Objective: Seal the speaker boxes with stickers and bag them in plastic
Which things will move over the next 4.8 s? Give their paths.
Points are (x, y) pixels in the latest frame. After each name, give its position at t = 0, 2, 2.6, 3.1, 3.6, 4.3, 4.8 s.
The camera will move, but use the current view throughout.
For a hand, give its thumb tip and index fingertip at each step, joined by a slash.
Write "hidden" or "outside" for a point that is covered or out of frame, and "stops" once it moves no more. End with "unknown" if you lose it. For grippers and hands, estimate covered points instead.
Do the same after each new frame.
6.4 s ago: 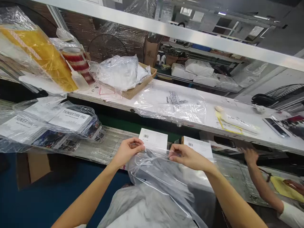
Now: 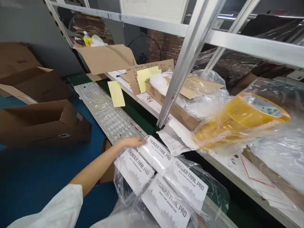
white speaker box: (166, 204) hidden hidden hidden (180, 208) stops
clear plastic bag: (164, 208) hidden hidden hidden (180, 219) stops
bagged Thunder Trail Pro box: (188, 184) hidden hidden hidden (171, 162) stops
bagged Thunder Trail Pro box: (157, 155) hidden hidden hidden (170, 148) stops

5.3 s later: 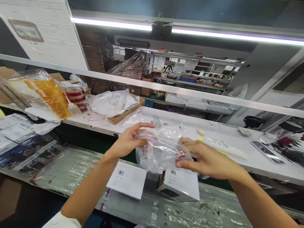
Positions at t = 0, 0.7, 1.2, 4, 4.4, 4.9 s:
white speaker box: (127, 180) (127, 180) (127, 180) hidden (63, 149) (33, 140)
clear plastic bag: (161, 149) (144, 216) (121, 224) hidden (61, 147) (35, 143)
left hand: (150, 144)/(153, 130) (120, 174)/(119, 181) (94, 190)/(94, 200) unknown
right hand: (174, 161)/(180, 165) (163, 182)/(161, 190) (151, 188)/(156, 199) unknown

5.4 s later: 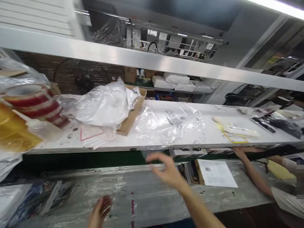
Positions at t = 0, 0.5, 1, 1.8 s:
clear plastic bag: (169, 125) (183, 173) (193, 208) (213, 212)
left hand: (112, 189)/(115, 190) (170, 176)/(165, 178) (199, 178)/(191, 176) (220, 217)/(211, 219)
right hand: (146, 170)/(144, 160) (202, 205)/(185, 188) (222, 189)/(220, 190) (268, 196)/(262, 202)

